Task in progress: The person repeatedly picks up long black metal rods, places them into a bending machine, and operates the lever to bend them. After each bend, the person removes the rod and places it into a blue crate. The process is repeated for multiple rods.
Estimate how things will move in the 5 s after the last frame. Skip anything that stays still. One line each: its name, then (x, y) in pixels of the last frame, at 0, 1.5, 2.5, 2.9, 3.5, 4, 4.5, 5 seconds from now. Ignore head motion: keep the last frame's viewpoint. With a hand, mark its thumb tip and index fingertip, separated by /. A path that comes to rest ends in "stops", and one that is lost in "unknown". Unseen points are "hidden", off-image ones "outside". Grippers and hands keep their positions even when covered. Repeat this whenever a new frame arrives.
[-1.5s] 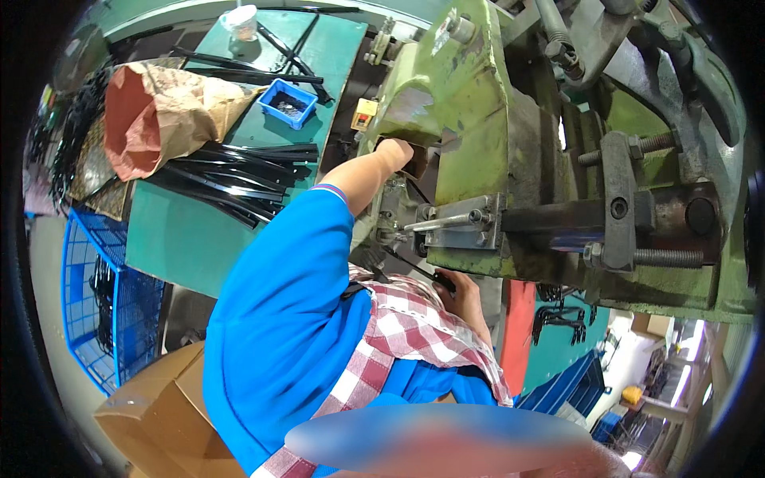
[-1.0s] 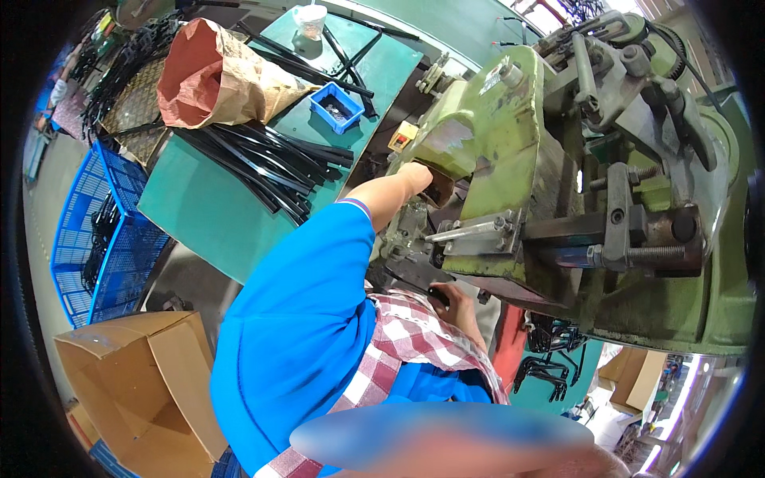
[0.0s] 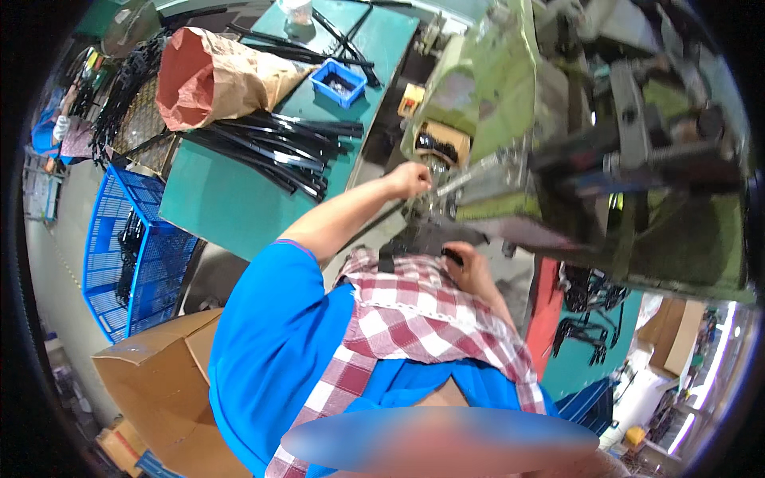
long black metal rod: hidden hidden (353, 206) (383, 213) (392, 190) (387, 186) (380, 180) (373, 179)
bent black metal frame: (449, 255) (433, 223) (450, 229) (411, 214) stops
left hand: (426, 185)/(425, 183) (392, 204)/(391, 200) (417, 238)/(425, 222) (378, 214)/(373, 211) (414, 196)/(393, 186) (418, 198)/(411, 184) (415, 190)/(428, 178) (415, 202)/(404, 191)
right hand: (446, 260)/(449, 248) (439, 222)/(444, 214) (423, 245)/(432, 223) (466, 245)/(473, 229) (486, 238)/(494, 223) (493, 237)/(502, 224) (505, 235)/(512, 225) (456, 234)/(469, 210)

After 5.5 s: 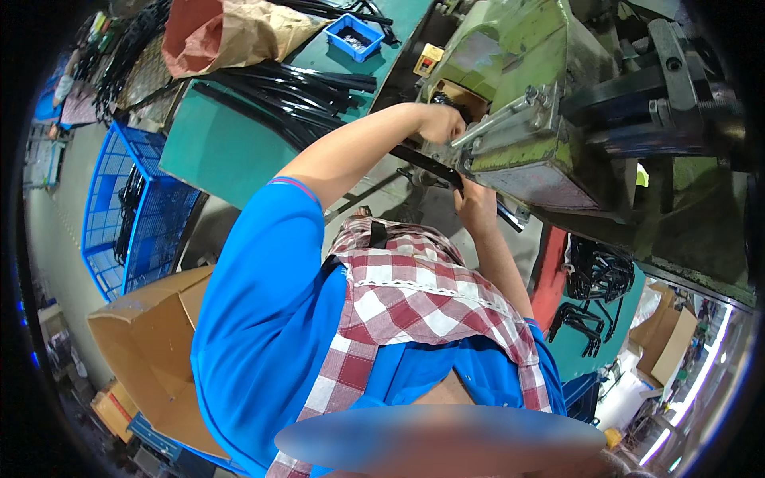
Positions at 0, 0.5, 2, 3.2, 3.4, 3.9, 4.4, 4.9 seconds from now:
long black metal rod: (409, 155) (420, 166) (424, 187) (393, 162) (401, 163) (414, 172) (412, 171) (429, 206)
bent black metal frame: (426, 180) (472, 134) hidden hidden hidden hidden hidden hidden
left hand: (448, 139)/(458, 141) (459, 114)/(456, 115) (444, 174)/(448, 168) (442, 185)/(427, 171) (443, 184)/(425, 172) (443, 190)/(424, 175) (441, 193)/(425, 177) (449, 224)/(438, 206)
right hand: (459, 188)/(460, 168) (461, 207)/(475, 194) (471, 213)/(475, 199) (442, 189)/(450, 177) (444, 193)/(451, 178) (467, 202)/(474, 191) (467, 203)/(476, 187) (519, 245)/(550, 242)

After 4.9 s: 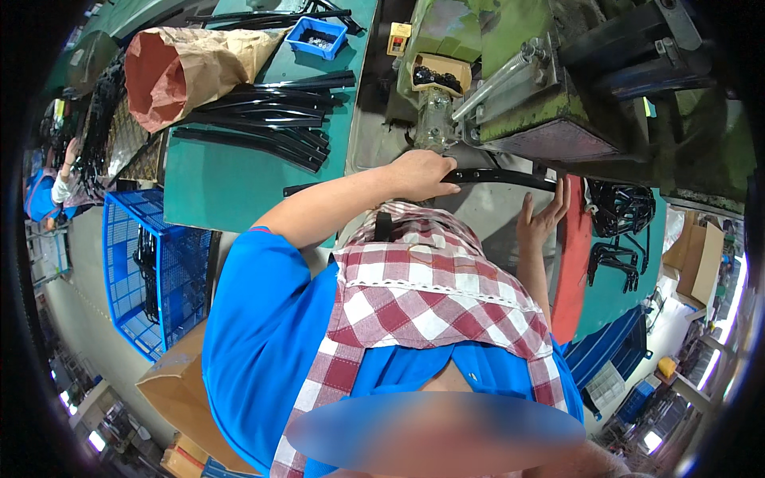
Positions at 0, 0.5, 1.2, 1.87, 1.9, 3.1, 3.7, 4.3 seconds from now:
long black metal rod: (430, 177) (423, 189) (429, 197) (404, 196) (404, 197) (425, 173) (408, 164) (436, 168)
bent black metal frame: hidden (500, 223) (514, 205) (481, 238) (481, 239) (455, 154) (473, 158) (475, 149)
left hand: (455, 190)/(441, 173) (446, 189)/(430, 185) (399, 124)/(397, 120) (436, 80)/(436, 79) (437, 80)/(437, 80) (437, 141)/(431, 139) (331, 134)/(329, 126) (326, 156)/(331, 140)
right hand: (534, 193)/(566, 183) (526, 239)/(513, 242) (528, 221)/(535, 223) (477, 246)/(489, 248) (476, 244)/(488, 246) (457, 165)/(462, 149) (477, 170)/(481, 159) (488, 164)/(497, 153)

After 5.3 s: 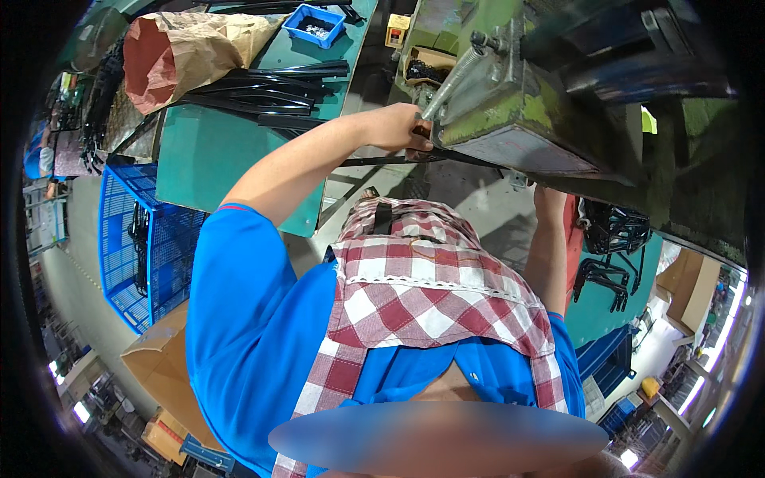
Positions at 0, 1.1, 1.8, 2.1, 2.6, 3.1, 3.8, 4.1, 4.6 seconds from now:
long black metal rod: (406, 159) (381, 160) (389, 161) (393, 162) (401, 163) hidden hidden hidden hidden
long black metal rod: (394, 134) (393, 149) (412, 150) (411, 151) (410, 148) (403, 164) (381, 142) stops
left hand: (429, 147)/(421, 144) (436, 114)/(439, 110) (446, 76)/(444, 78) (441, 80)/(445, 77) (452, 84)/(458, 82) (426, 137)/(437, 128) (423, 143)/(420, 142) (430, 151)/(423, 147) (437, 163)/(415, 146)
right hand: (537, 164)/(537, 158) (458, 161)/(463, 143) (467, 180)/(471, 168) (472, 187)/(475, 180) (478, 179)/(487, 160) (467, 182)/(470, 163) (438, 152)/(447, 140) (441, 155)/(453, 142) (444, 156)/(453, 141)

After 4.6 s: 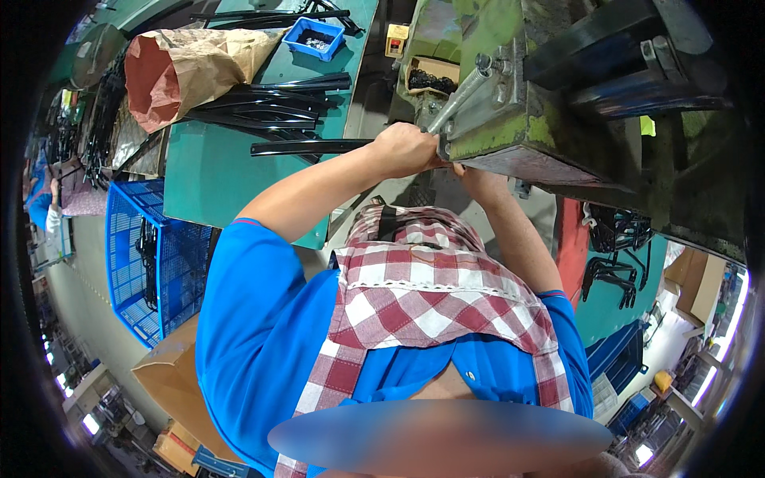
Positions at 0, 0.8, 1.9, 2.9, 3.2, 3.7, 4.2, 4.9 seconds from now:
long black metal rod: (392, 147) (389, 160) (398, 148) (409, 154) (419, 153) (419, 158) (437, 180) (534, 251)
left hand: (444, 169)/(421, 154) (435, 160)/(430, 155) (443, 157)/(425, 154) (437, 158)/(418, 153) (444, 160)/(422, 158) (444, 162)/(416, 164) (436, 183)/(425, 196) (489, 266)/(475, 262)
right hand: (451, 162)/(459, 147) (445, 165)/(451, 146) (445, 163)/(452, 145) (461, 162)/(471, 150) (475, 167)/(479, 156) (475, 169)/(479, 154) (482, 179)/(481, 164) (542, 251)/(542, 243)

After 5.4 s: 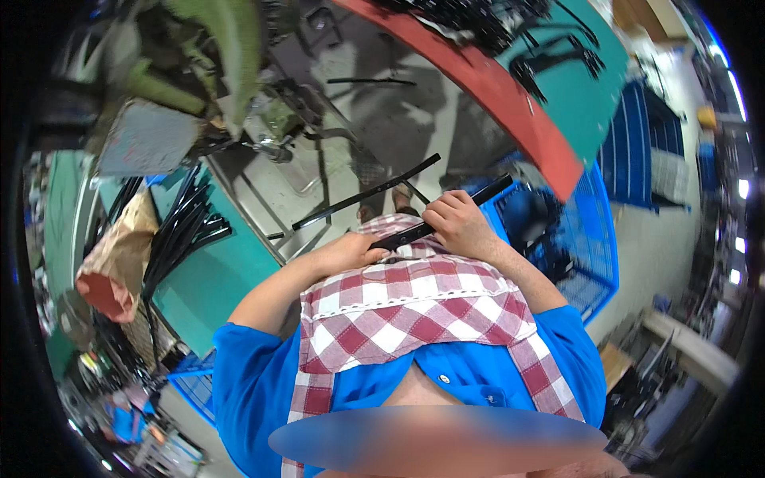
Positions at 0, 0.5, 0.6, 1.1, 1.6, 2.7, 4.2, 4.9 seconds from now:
long black metal rod: (368, 194) (537, 256) (548, 303) (551, 236) (483, 156) hidden hidden hidden
long black metal rod: (430, 225) (580, 292) (623, 315) (569, 259) (482, 162) hidden hidden hidden
bent black metal frame: (417, 194) (565, 328) (572, 343) (553, 246) (457, 168) hidden hidden hidden
bent black metal frame: hidden hidden hidden hidden hidden (524, 89) (383, 162) (291, 131)
left hand: (388, 253)/(382, 249) (468, 247)/(480, 237) (461, 251)/(470, 243) (409, 230)/(412, 223) (372, 217)/(374, 210) (365, 197)/(362, 191) (250, 78)/(253, 78) (226, 115)/(230, 111)
right hand: (435, 227)/(432, 219) (590, 352)/(601, 342) (594, 370)/(604, 366) (557, 251)/(549, 257) (455, 168)/(466, 164) (535, 109)/(540, 108) (384, 126)/(383, 123) (290, 138)/(286, 131)

